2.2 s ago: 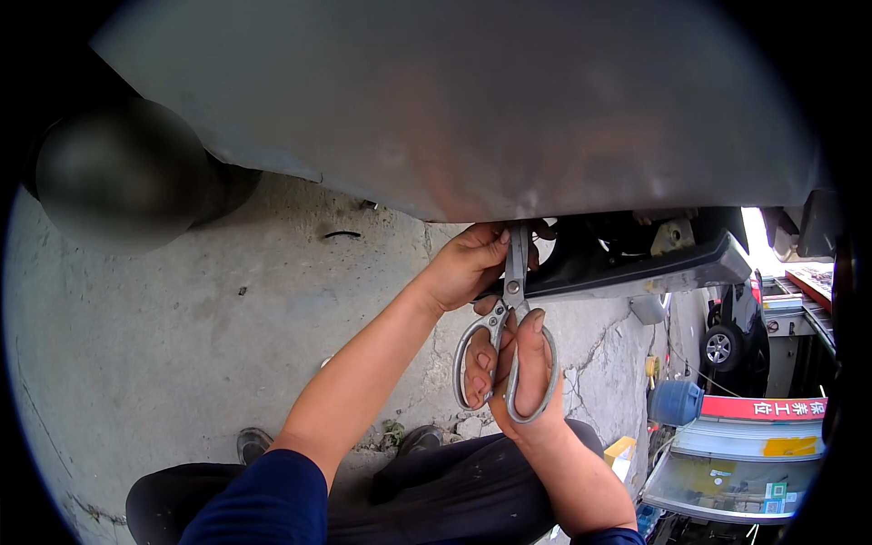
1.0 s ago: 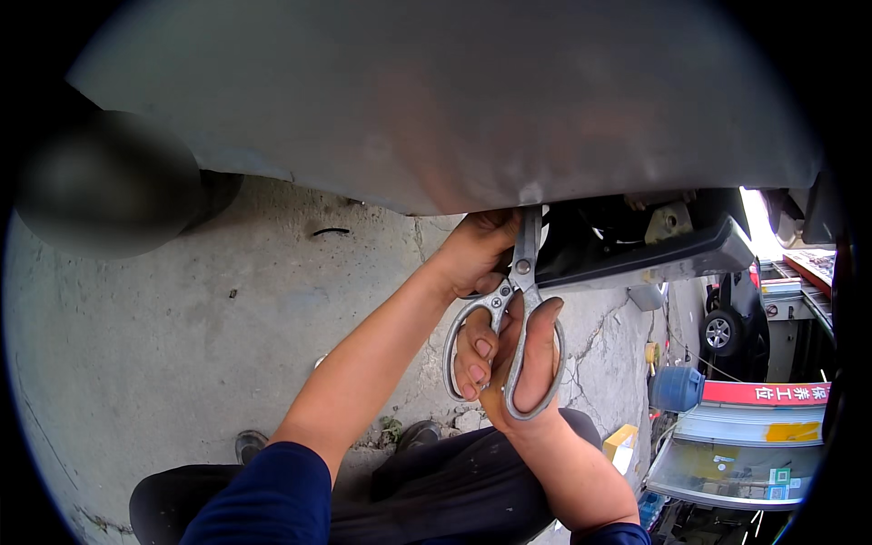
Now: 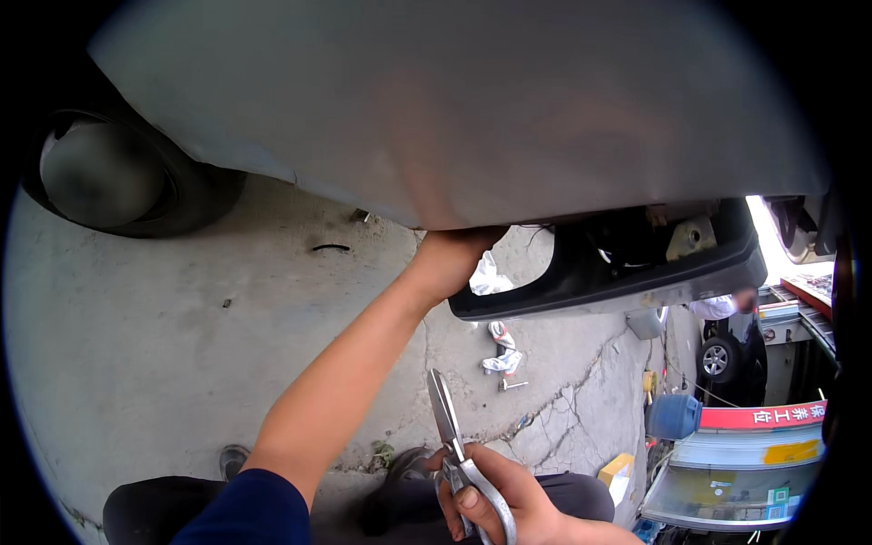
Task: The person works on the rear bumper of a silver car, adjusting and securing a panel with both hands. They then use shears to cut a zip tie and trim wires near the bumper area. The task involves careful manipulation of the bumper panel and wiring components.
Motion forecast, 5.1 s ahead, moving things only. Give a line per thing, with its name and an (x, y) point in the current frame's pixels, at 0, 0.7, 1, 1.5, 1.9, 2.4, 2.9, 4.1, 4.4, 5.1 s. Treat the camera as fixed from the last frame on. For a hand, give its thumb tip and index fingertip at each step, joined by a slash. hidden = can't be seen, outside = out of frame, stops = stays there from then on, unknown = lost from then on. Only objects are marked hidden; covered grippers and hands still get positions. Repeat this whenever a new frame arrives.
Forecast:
silver metal shears: (456, 461) (500, 474) (495, 480) (492, 484) (489, 482) (488, 474) (493, 472) (500, 481) stops
left hand: (503, 226)/(500, 228) (554, 221)/(547, 221) (563, 213)/(560, 214) (570, 216)/(576, 215) (565, 228)/(568, 227) (542, 230)/(546, 224) (542, 239)/(525, 224) (564, 246)/(559, 226) (574, 218)/(574, 218) (592, 216)/(594, 210)
right hand: (454, 491)/(428, 465) (509, 493)/(480, 475) (502, 501)/(475, 481) (493, 505)/(472, 484) (490, 502)/(471, 481) (484, 495)/(466, 475) (486, 493)/(471, 472) (502, 499)/(482, 481) stops

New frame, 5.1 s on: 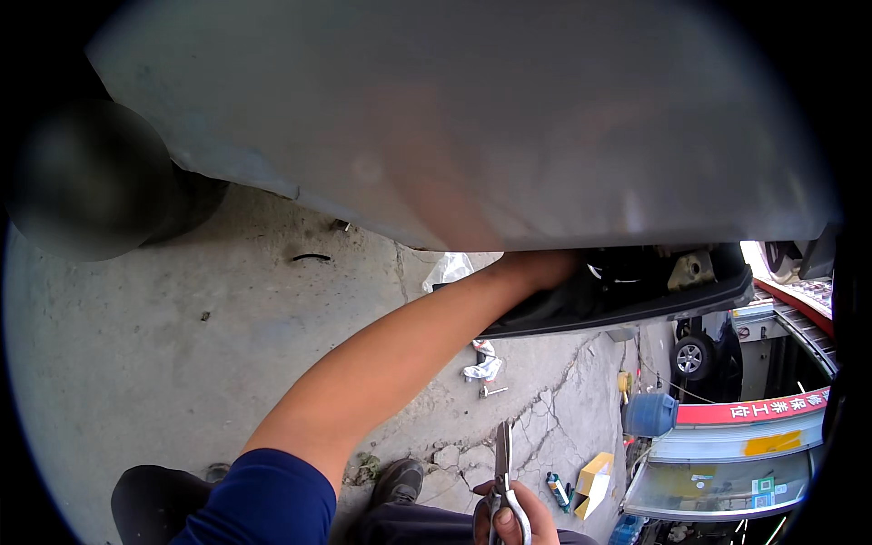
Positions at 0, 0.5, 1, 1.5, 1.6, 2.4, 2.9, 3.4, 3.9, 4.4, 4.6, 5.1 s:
silver metal shears: (503, 492) (501, 494) (497, 487) (498, 485) (500, 486) (486, 471) (491, 473) (497, 475) (483, 509) (471, 487) (473, 490) (472, 497)
black bulb socket with green and black wires: hidden hidden hidden hidden hidden hidden hidden hidden hidden (390, 460) (436, 516) (433, 534)
left hand: (582, 233)/(583, 226) (577, 226)/(579, 219) (583, 231)/(584, 223) (580, 227)/(580, 221) (581, 227)/(579, 217) (541, 218)/(557, 222) (550, 225)/(558, 232) (554, 218)/(551, 216) (515, 260)/(504, 265) (398, 463)/(389, 474) (444, 505)/(445, 508) (461, 538)/(447, 524)
right hand: (503, 509)/(483, 489) (503, 515)/(480, 491) (499, 504)/(476, 482) (498, 505)/(476, 480) (498, 505)/(477, 479) (477, 499)/(464, 473) (489, 498)/(471, 469) (498, 496)/(478, 476) (459, 535)/(462, 494) (466, 504)/(474, 471) (465, 510)/(471, 465) (463, 521)/(450, 472)

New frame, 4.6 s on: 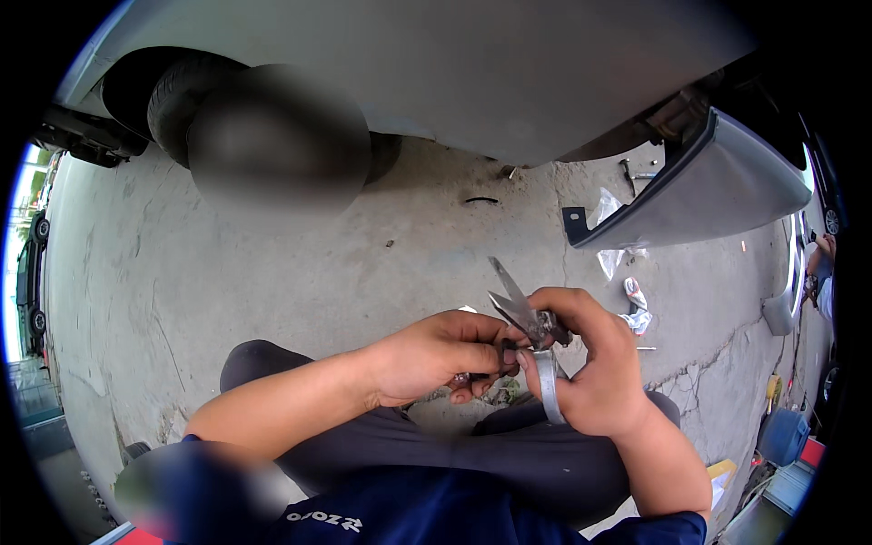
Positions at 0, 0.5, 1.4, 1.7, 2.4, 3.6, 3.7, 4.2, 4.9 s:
silver metal shears: (537, 338) (538, 351) (591, 322) (593, 316) (575, 337) (571, 344) (579, 336) (575, 335) (581, 322)
black bulb socket with green and black wires: (507, 357) (501, 375) (527, 342) (531, 351) (522, 363) (528, 371) (532, 361) (533, 356) (530, 344)
left hand: (516, 351)/(521, 363) (517, 380)/(519, 381) (510, 335)/(526, 319) (520, 359)/(531, 335) (510, 368)/(526, 349) (521, 364)/(534, 357) (521, 352)/(534, 348) (521, 345)/(535, 340) (511, 339)/(531, 330)
right hand: (533, 364)/(533, 307) (530, 378)/(523, 318) (554, 356)/(573, 300) (557, 354)/(575, 303) (552, 364)/(568, 313) (556, 376)/(566, 317) (553, 366)/(571, 310) (566, 362)/(577, 311) (553, 359)/(573, 305)

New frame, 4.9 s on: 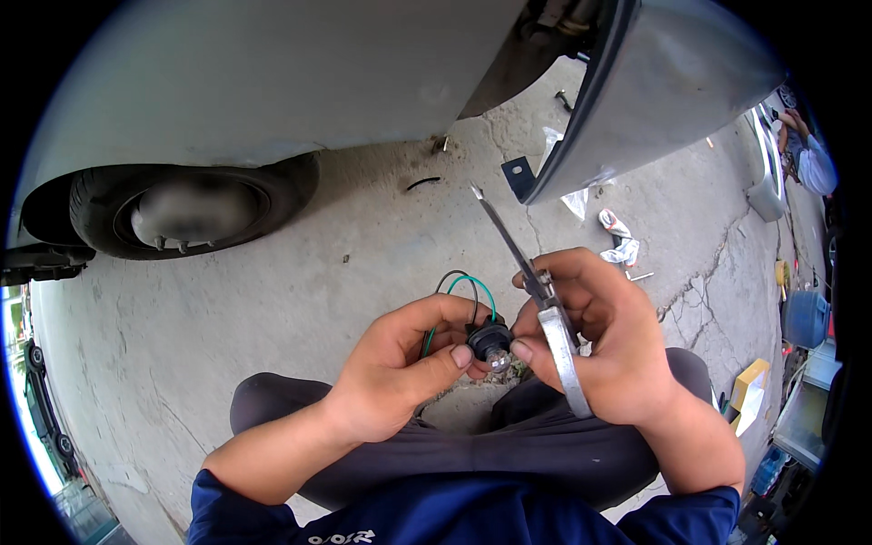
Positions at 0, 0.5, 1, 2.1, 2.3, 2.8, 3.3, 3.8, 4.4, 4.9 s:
silver metal shears: (544, 300) (525, 312) (520, 306) (525, 309) (526, 312) (542, 298) (526, 307) (537, 309) (529, 323) (541, 309)
black bulb socket with green and black wires: (490, 342) (482, 359) (476, 336) (491, 343) (487, 347) (485, 347) (492, 369) (495, 364) (436, 291) (485, 345)
left hand: (465, 344)/(490, 322) (459, 348)/(483, 334) (452, 325)/(479, 312) (463, 353)/(473, 323) (461, 353)/(472, 325) (459, 346)/(466, 333) (474, 349)/(484, 345) (458, 335)/(465, 337) (437, 311)/(463, 312) (471, 359)/(487, 345)
right hand: (521, 353)/(529, 282) (519, 359)/(521, 288) (526, 350)/(522, 284) (532, 355)/(530, 284) (527, 355)/(524, 286) (513, 359)/(518, 278) (503, 371)/(504, 297) (508, 372)/(511, 295) (497, 371)/(516, 302) (509, 353)/(523, 285)

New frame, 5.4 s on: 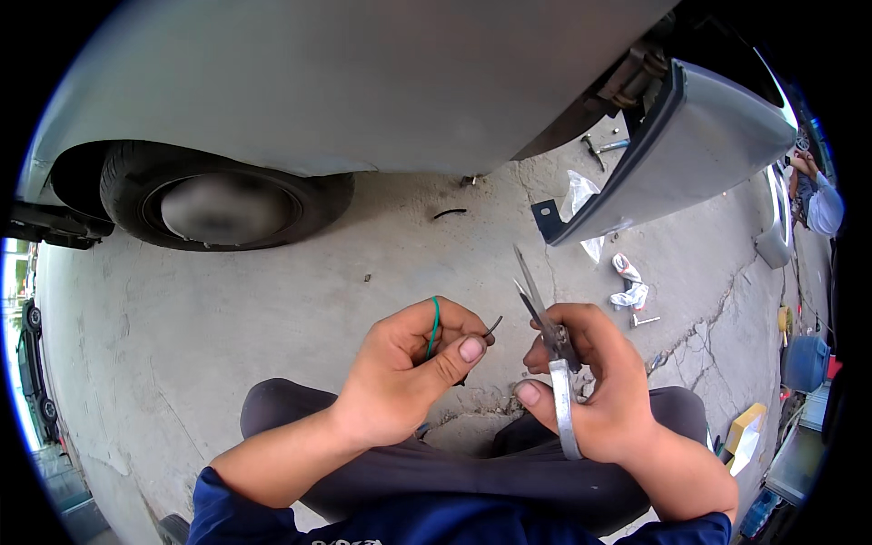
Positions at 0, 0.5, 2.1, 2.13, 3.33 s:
silver metal shears: (557, 349) (531, 372) (516, 393) (515, 393) (529, 375)
black bulb socket with green and black wires: (459, 354) (446, 336) (423, 347) (422, 348) (451, 308)
left hand: (478, 343)/(484, 342) (453, 320)/(469, 331) (479, 361)/(430, 363) (480, 362)/(427, 367) (445, 316)/(444, 298)
right hand: (522, 393)/(547, 325) (514, 411)/(533, 349) (503, 436)/(511, 397) (502, 438)/(509, 400) (519, 409)/(533, 366)

